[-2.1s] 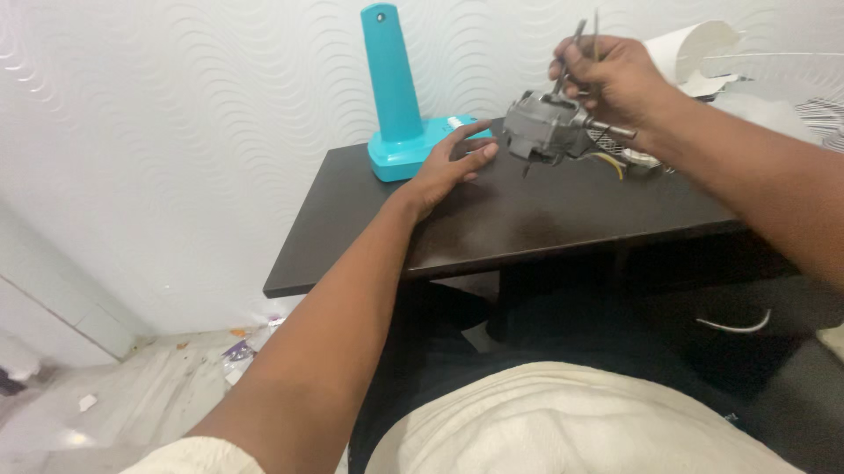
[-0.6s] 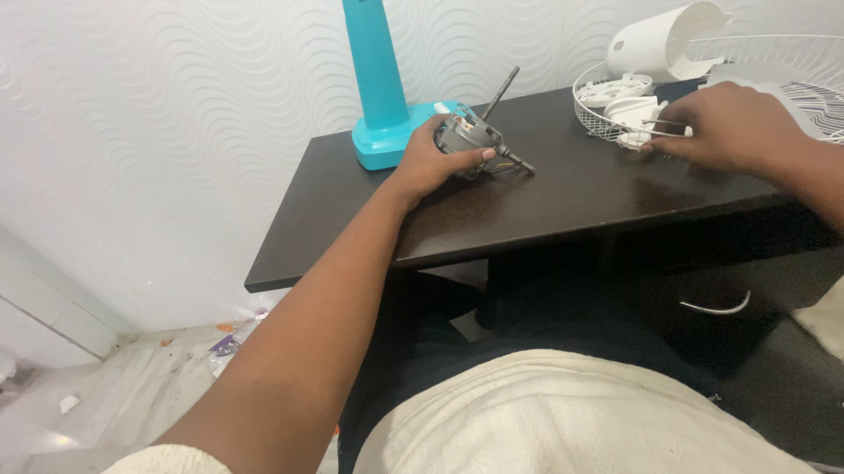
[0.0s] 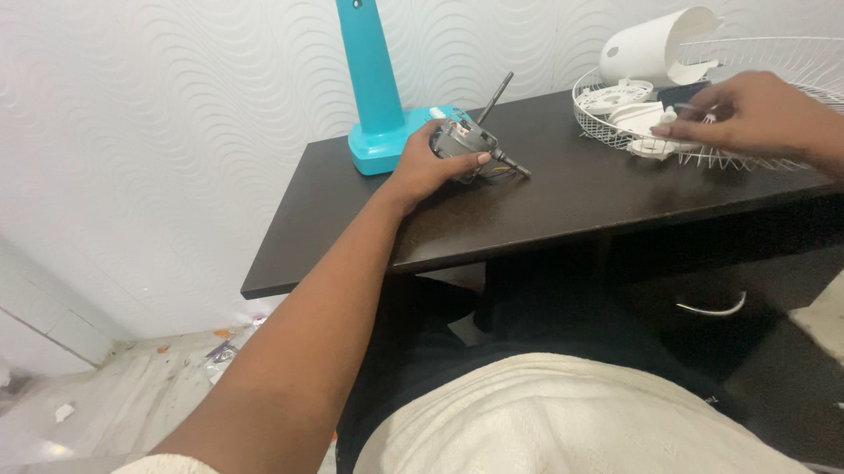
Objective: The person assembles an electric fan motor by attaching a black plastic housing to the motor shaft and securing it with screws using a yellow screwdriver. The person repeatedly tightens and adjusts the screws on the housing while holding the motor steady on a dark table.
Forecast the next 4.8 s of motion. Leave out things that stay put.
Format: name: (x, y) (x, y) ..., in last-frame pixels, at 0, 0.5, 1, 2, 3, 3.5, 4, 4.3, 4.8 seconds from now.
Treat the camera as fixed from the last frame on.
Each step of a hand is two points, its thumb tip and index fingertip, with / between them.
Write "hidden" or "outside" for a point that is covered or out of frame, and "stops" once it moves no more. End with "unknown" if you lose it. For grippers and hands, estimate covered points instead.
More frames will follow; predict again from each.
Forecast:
grey metal fan motor: (466, 144) (465, 143) (464, 145) (466, 147) (466, 147) (458, 144) (436, 137) (429, 137) (426, 133)
black plastic housing with white knob: (679, 96) (680, 98) (672, 65) (546, 128) (534, 125) (547, 119) (529, 148) (523, 156) (520, 158)
yellow screwdriver: (703, 113) (705, 84) (735, 30) (579, 153) (590, 125) (603, 116) (570, 122) (560, 127) (563, 127)
left hand: (485, 160)/(451, 124) (484, 159)/(450, 126) (483, 162)/(456, 128) (485, 163)/(451, 126) (485, 181)/(461, 111) (475, 148)/(445, 133) (410, 106)/(443, 128) (399, 106)/(441, 127) (391, 103)/(456, 127)
right hand: (671, 141)/(700, 122) (701, 114)/(695, 76) (683, 78)/(691, 51) (556, 116)/(543, 112) (537, 140)/(543, 112) (564, 94)/(558, 116) (539, 118)/(542, 148) (532, 127)/(551, 163) (537, 133)/(546, 142)

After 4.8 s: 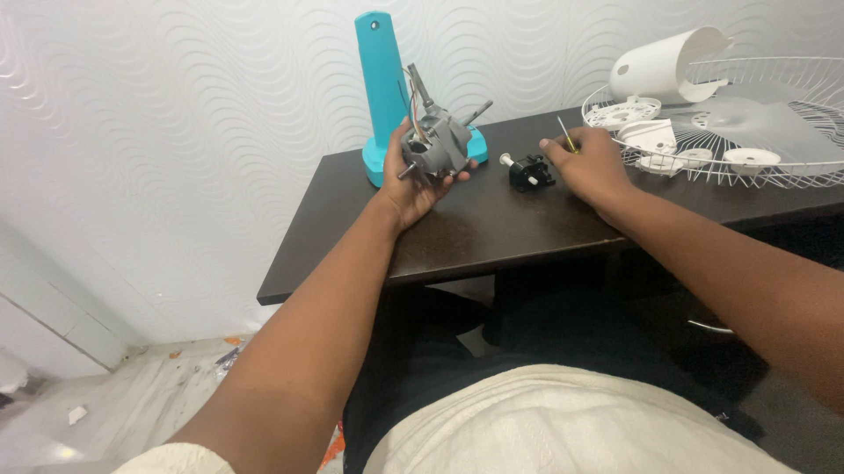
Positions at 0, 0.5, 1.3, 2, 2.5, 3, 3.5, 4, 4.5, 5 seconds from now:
grey metal fan motor: (435, 145) (452, 162) (462, 160) (438, 144) (441, 148) (450, 150) (458, 151) (464, 152) stops
black plastic housing with white knob: (530, 174) (530, 174) (530, 174) (531, 172) (560, 140) (552, 130) (535, 143) (527, 138) (509, 145) (494, 131)
yellow screwdriver: (570, 141) (526, 150) (535, 161) (543, 161) (586, 154) (586, 152) (578, 137) (571, 134) (553, 137) (535, 119)
left hand: (401, 115)/(465, 139) (425, 124)/(481, 160) (404, 113)/(491, 153) (405, 122)/(458, 137) (415, 126)/(458, 142) (417, 133)/(462, 139) (428, 121)/(471, 136) (428, 116)/(476, 135) (454, 131)/(476, 139) (441, 124)/(481, 141)
right hand: (543, 146)/(553, 155) (499, 190)/(496, 129) (522, 165)/(513, 149) (513, 197)/(531, 154) (578, 117)/(552, 132) (565, 109)/(562, 131) (527, 160)/(542, 120) (517, 159)/(535, 118) (492, 167)/(510, 128) (480, 155)/(503, 116)

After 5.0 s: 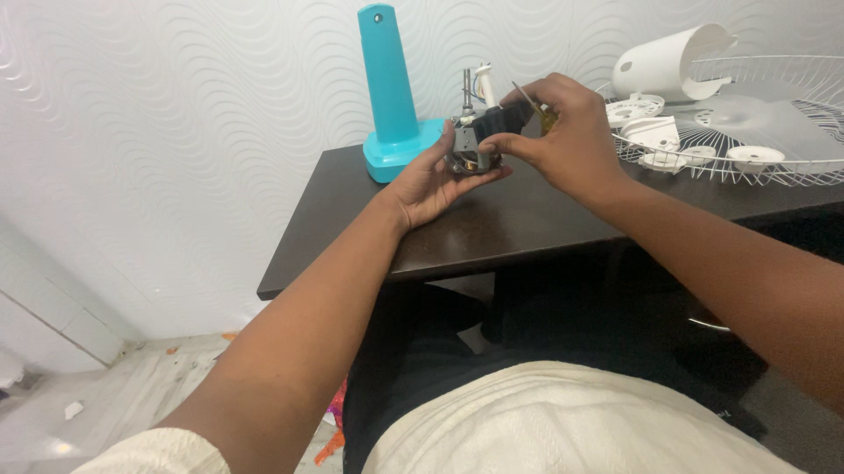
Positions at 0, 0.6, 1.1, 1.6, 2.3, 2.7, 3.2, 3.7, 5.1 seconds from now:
grey metal fan motor: (472, 146) (475, 141) (476, 155) (476, 161) (480, 157) (499, 147) (527, 117) (526, 108) (494, 134)
black plastic housing with white knob: (500, 125) (510, 102) (483, 122) (481, 141) (489, 144) (516, 130) (538, 71) (520, 66) (474, 100)
yellow screwdriver: (542, 113) (585, 85) (550, 101) (512, 133) (517, 137) (566, 120) (602, 71) (563, 112) (563, 116)
left hand: (446, 118)/(486, 136) (440, 110)/(489, 131) (442, 116)/(492, 138) (448, 122)/(494, 137) (449, 121)/(497, 143) (474, 109)/(517, 137) (495, 90)/(544, 101) (484, 103)/(549, 96) (508, 175)/(476, 125)
right hand: (485, 150)/(509, 110) (527, 102)/(533, 92) (496, 123)/(501, 110) (495, 143)/(477, 90) (483, 176)/(479, 105) (514, 149)/(517, 113) (546, 82)/(569, 48) (506, 135)/(540, 44) (504, 163)/(517, 60)

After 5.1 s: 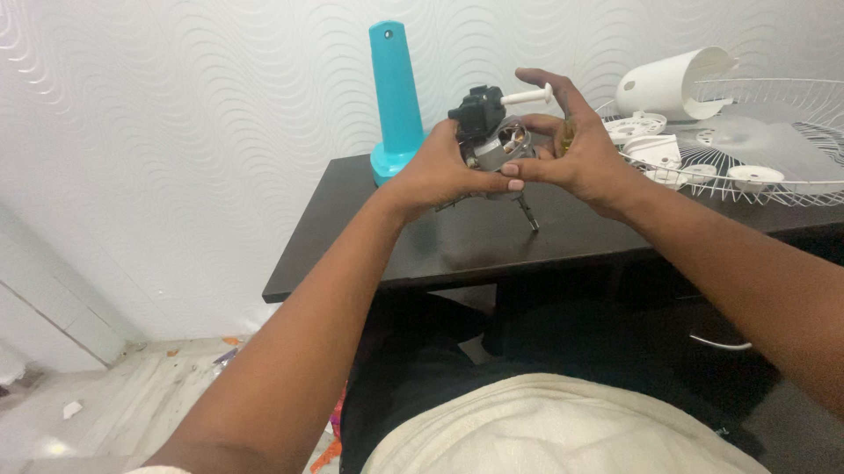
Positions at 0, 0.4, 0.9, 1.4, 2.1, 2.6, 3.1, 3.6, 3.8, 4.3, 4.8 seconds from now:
grey metal fan motor: (498, 147) (472, 151) (474, 156) (467, 158) (469, 168) (472, 173) (471, 180) (471, 183) (471, 183) (469, 179) (445, 156)
black plastic housing with white knob: (479, 113) (481, 120) (489, 124) (479, 136) (488, 153) (491, 159) (491, 166) (490, 169) (490, 171) (487, 166) (443, 137)
yellow screwdriver: (567, 132) (559, 111) (539, 119) (556, 158) (667, 169) (689, 170) (647, 143) (597, 140) (590, 146) (560, 165) (558, 172)
left hand: (511, 188)/(480, 138) (482, 191)/(472, 118) (482, 198)/(476, 98) (469, 198)/(470, 108) (466, 192)/(478, 118) (469, 189)/(481, 124) (467, 189)/(481, 131) (466, 191)/(479, 134) (463, 191)/(479, 133) (475, 190)/(474, 127) (477, 171)/(421, 105)
right hand: (508, 176)/(523, 76) (504, 149)/(505, 72) (486, 156)/(491, 98) (527, 203)/(526, 113) (669, 192)/(679, 173) (685, 188)/(694, 173) (640, 173)/(646, 138) (600, 158)/(597, 146) (595, 163)/(594, 155) (566, 179)/(565, 172) (550, 183)/(545, 171)

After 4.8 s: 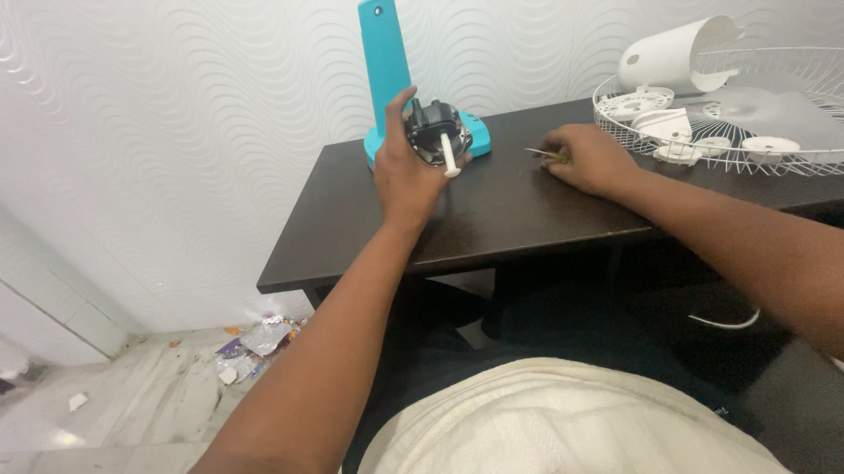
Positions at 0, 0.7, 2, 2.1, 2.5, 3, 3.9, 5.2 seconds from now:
grey metal fan motor: (439, 142) (448, 146) (461, 159) (458, 157) (456, 146) (454, 142) (462, 146) (471, 144)
black plastic housing with white knob: (437, 122) (445, 130) (470, 150) (467, 145) (442, 123) (440, 116) (452, 120) (466, 123)
yellow screwdriver: (555, 155) (566, 146) (493, 137) (503, 146) (487, 111) (486, 93) (544, 80) (567, 139)
left hand: (472, 157)/(412, 90) (481, 166)/(420, 89) (491, 176)/(446, 84) (493, 169)/(441, 80) (496, 161)/(413, 85) (487, 153)/(422, 95) (488, 157)/(437, 98) (494, 164)/(458, 99)
right hand: (547, 168)/(543, 155) (545, 163)/(546, 154) (490, 141)/(458, 124) (492, 149)/(454, 117) (458, 132)/(424, 100) (459, 131)/(429, 92) (522, 95)/(485, 58) (546, 160)/(548, 152)

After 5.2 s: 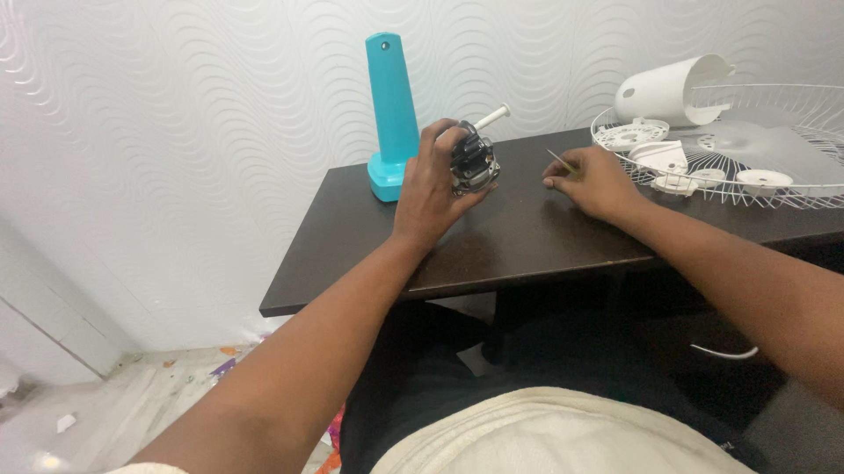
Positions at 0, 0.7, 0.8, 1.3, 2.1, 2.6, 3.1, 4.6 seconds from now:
grey metal fan motor: (475, 170) (477, 170) (477, 170) (486, 184) (475, 168) (467, 171) (465, 173) (471, 174)
black plastic housing with white knob: (470, 150) (474, 151) (473, 151) (490, 160) (474, 144) (474, 147) stops
yellow screwdriver: (568, 166) (579, 165) (579, 165) (578, 164) (549, 147) (525, 167) (505, 176) (505, 199)
small metal screw: (547, 184) (548, 180) (548, 180) (546, 179) (496, 159) hidden hidden hidden
left hand: (496, 189)/(462, 127) (499, 188)/(465, 130) (498, 189)/(464, 130) (498, 201)/(492, 145) (492, 188)/(469, 128) (489, 183)/(470, 126) (486, 189)/(471, 129) (494, 193)/(481, 133)
right hand: (548, 185)/(550, 178) (552, 185)/(555, 176) (551, 185)/(555, 176) (552, 184)/(553, 176) (500, 168)/(506, 160) (487, 176)/(490, 164) (477, 185)/(482, 172) (496, 199)/(482, 170)

